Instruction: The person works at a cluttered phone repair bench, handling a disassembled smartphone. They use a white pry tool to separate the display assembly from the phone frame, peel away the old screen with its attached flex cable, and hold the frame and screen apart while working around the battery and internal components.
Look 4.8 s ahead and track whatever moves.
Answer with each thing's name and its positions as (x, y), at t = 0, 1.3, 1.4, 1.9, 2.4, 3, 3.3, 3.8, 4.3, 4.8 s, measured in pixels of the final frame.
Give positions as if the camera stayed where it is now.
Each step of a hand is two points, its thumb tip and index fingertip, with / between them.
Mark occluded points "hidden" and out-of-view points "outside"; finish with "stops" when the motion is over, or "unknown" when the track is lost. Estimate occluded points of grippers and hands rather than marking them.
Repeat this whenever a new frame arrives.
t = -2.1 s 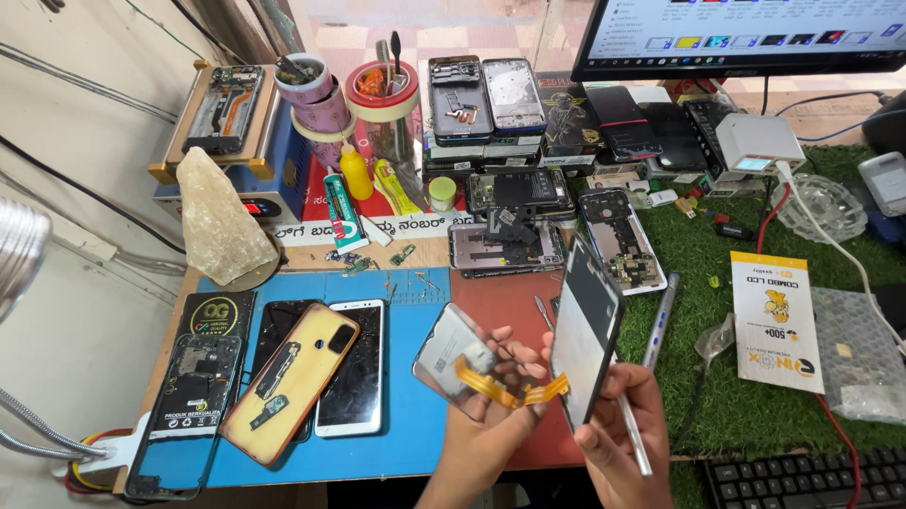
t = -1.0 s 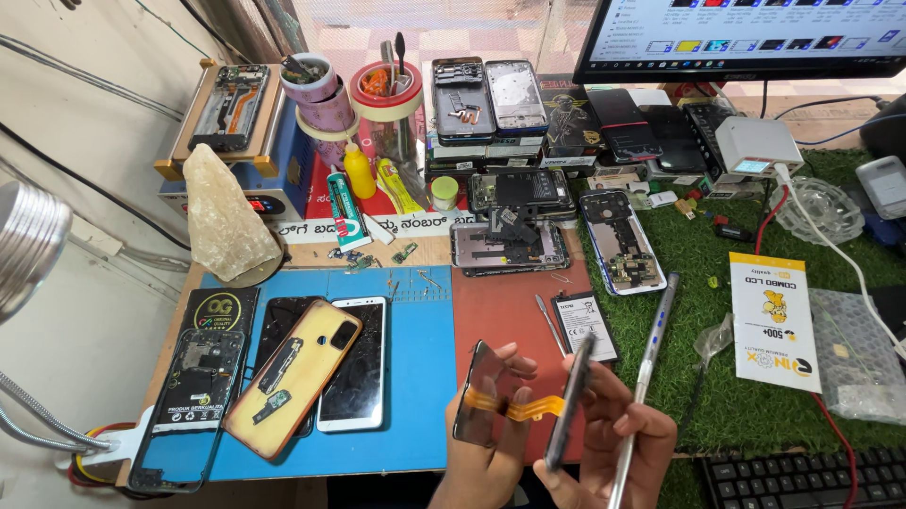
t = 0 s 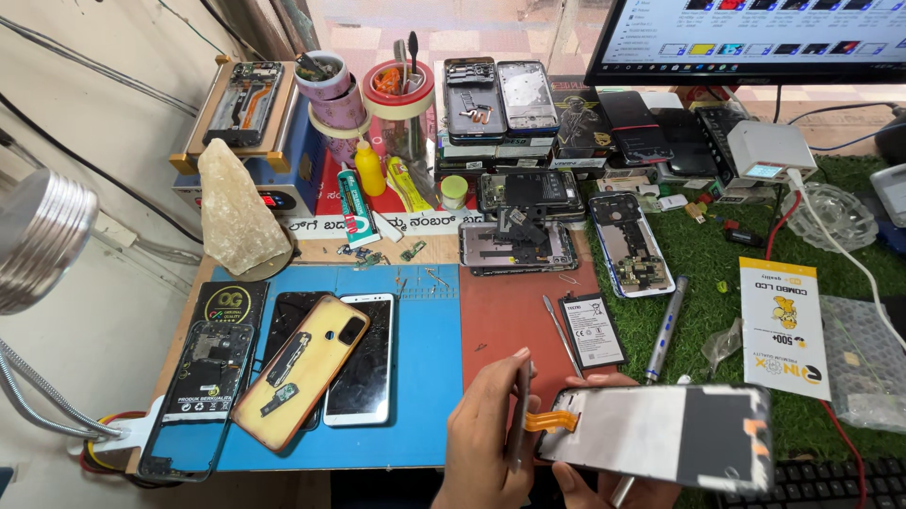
phone display panel with orange flex cable: (520, 414) (467, 385) (463, 410) outside outside hidden hidden hidden hidden hidden
phone midframe with grey and black backing: (657, 436) (589, 365) (543, 358) (488, 349) (489, 369) (484, 358) (487, 353) (496, 350) stops
white pen-shaped pry tool: (623, 488) (641, 414) (619, 405) (549, 397) outside (544, 468) (560, 443) outside outside (548, 432)
left hand: (528, 411)/(522, 352) (503, 398)/(501, 360) (482, 406)/(491, 376) outside outside (483, 428)/(483, 428) (531, 473)/(512, 446) (491, 448)/(474, 411) (485, 427)/(472, 400) (529, 481)/(523, 461)
right hand: (557, 455)/(630, 377) (578, 430)/(623, 389) (554, 419)/(608, 385) (500, 428)/(544, 390) outside/(547, 499) (482, 476)/(523, 442) (502, 462)/(537, 409) outside outside/(528, 493) (506, 466)/(549, 421)

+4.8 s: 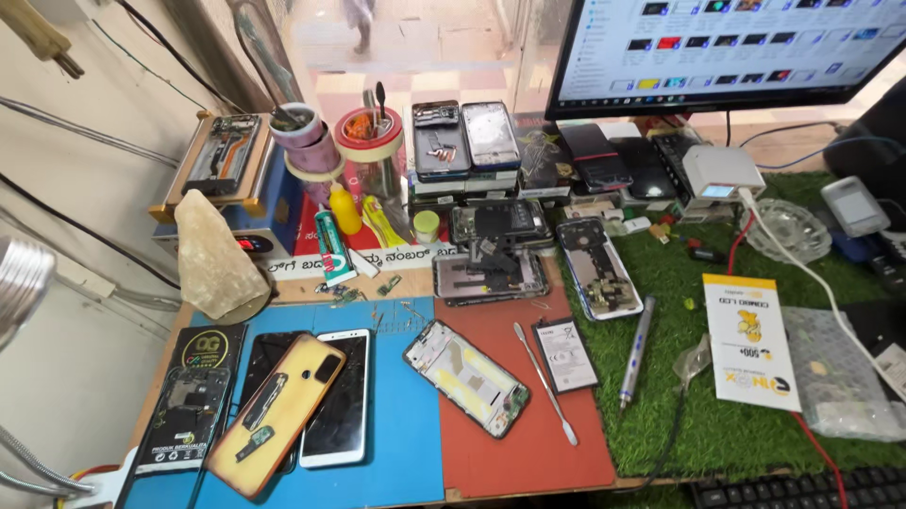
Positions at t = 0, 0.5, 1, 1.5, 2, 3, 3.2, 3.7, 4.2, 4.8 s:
phone midframe with grey and black backing: (466, 378) (462, 374) (477, 381) (472, 384) (477, 395) (493, 407) (491, 390) (492, 381) stops
white pen-shaped pry tool: (496, 460) (513, 380) (554, 410) (566, 412) (576, 401) (569, 436) (570, 443) (565, 471) (556, 479) (550, 480)
left hand: outside/(491, 493) (459, 485)/(456, 468) (470, 387)/(474, 371) (458, 391)/(446, 360) (459, 418)/(427, 359) (485, 419)/(469, 389) (481, 390)/(461, 367) (490, 396)/(478, 366) (496, 436)/(491, 393) (494, 439)/(489, 396)
right hand: (448, 497)/(488, 448) (469, 418)/(496, 357) (503, 426)/(534, 413) (532, 412)/(538, 394) (546, 412)/(546, 398) (551, 418)/(546, 405) (538, 422)/(546, 410) (547, 451)/(553, 437) (537, 463)/(550, 451) (533, 464)/(546, 454)

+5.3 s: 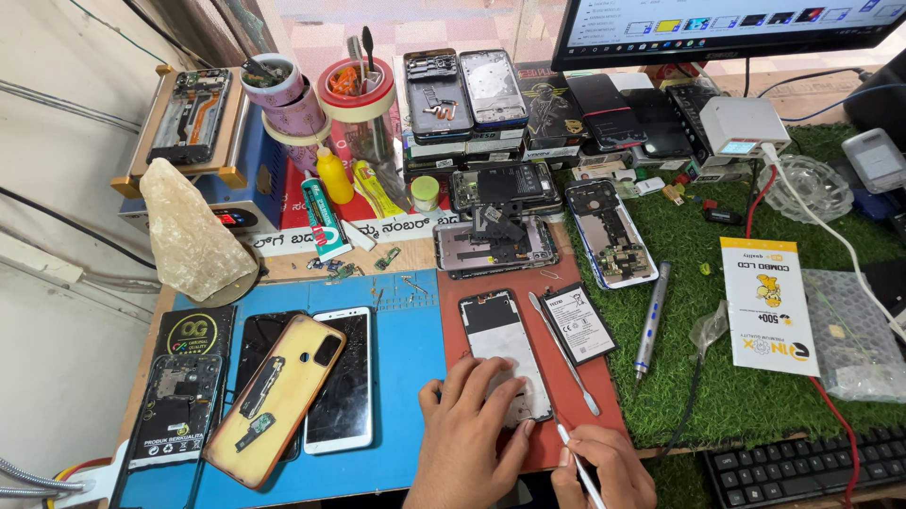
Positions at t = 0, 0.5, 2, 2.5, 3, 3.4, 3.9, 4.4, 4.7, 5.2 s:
white pen-shaped pry tool: (583, 471) (578, 473) (572, 466) (597, 454) (597, 433) (585, 443) (569, 443) (565, 436) (560, 425) (560, 415)
right hand: (567, 450)/(578, 442) (562, 447)/(571, 443) (555, 440)/(560, 431) (565, 416)/(572, 409) (573, 413)/(575, 396) (562, 421)/(571, 406) (547, 419)/(558, 410) (546, 416)/(553, 410) (542, 405)/(547, 393) (541, 392)/(550, 385)

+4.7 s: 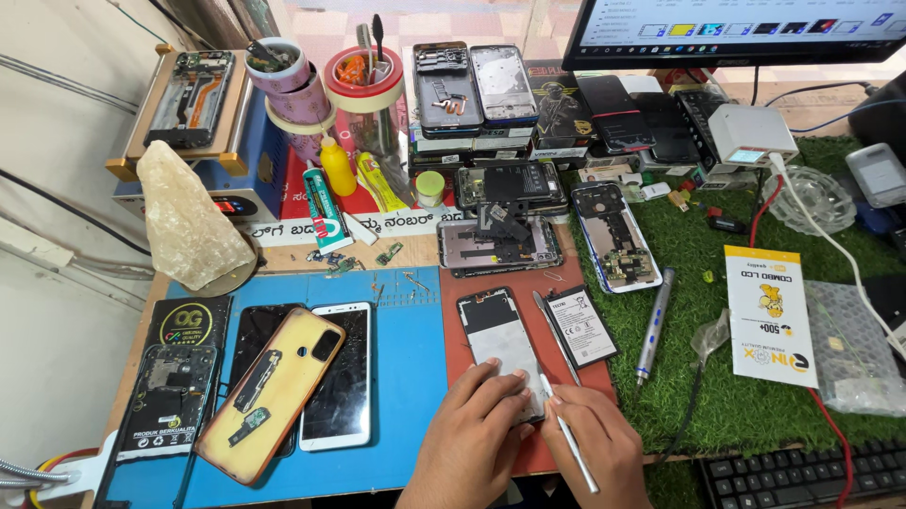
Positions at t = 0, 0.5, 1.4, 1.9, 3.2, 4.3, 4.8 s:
white pen-shaped pry tool: (568, 433) (568, 422) (604, 437) (599, 440) (563, 422) (559, 389) (556, 358)
right hand: (549, 412)/(556, 400) (549, 398)/(559, 392) (581, 413)/(577, 404) (576, 415)/(574, 405) (547, 402)/(553, 393) (541, 375)/(545, 366) (537, 346)/(542, 339)

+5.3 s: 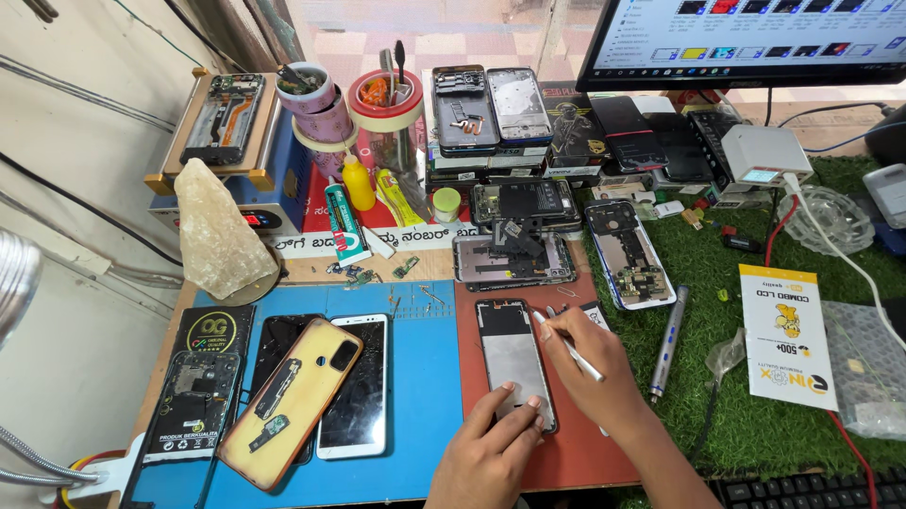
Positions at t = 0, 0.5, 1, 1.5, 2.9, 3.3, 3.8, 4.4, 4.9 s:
white pen-shaped pry tool: (568, 346) (564, 341) (556, 338) (560, 342) (574, 358) (566, 361) (575, 379) (568, 388) (569, 438)
right hand: (545, 331)/(552, 328) (541, 329)/(548, 328) (532, 334)/(537, 326) (537, 335)/(541, 325) (553, 337)/(563, 345) (546, 343)/(557, 345) (552, 364)/(560, 360) (548, 369)/(555, 364) (553, 416)/(559, 414)

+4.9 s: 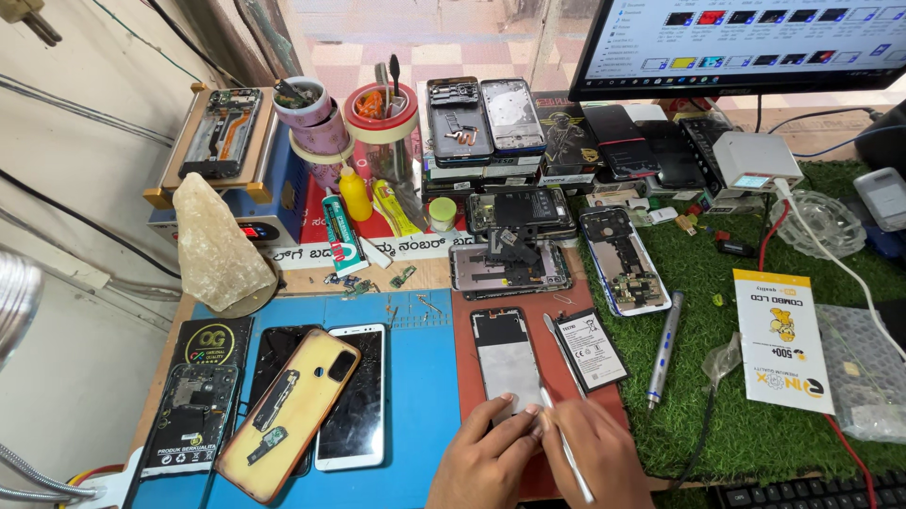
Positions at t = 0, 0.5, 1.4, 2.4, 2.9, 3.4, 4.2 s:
phone midframe with grey and black backing: (510, 375) (512, 373) (510, 372) (508, 377) (518, 367) (537, 358) (563, 401)
white pen-shaped pry tool: (566, 445) (574, 456) (587, 437) (563, 399) (566, 409) (601, 374) (629, 399)
left hand: (526, 448)/(533, 431) (531, 449)/(536, 434) (530, 450)/(532, 432) (534, 452)/(532, 439) (527, 457)/(529, 445) (557, 508)/(561, 484) (558, 372)/(566, 355)
right hand: (550, 424)/(556, 421) (557, 438)/(561, 430) (561, 415)/(566, 411) (539, 382)/(547, 373) (535, 397)/(547, 381) (552, 376)/(572, 365) (585, 388)/(597, 378)

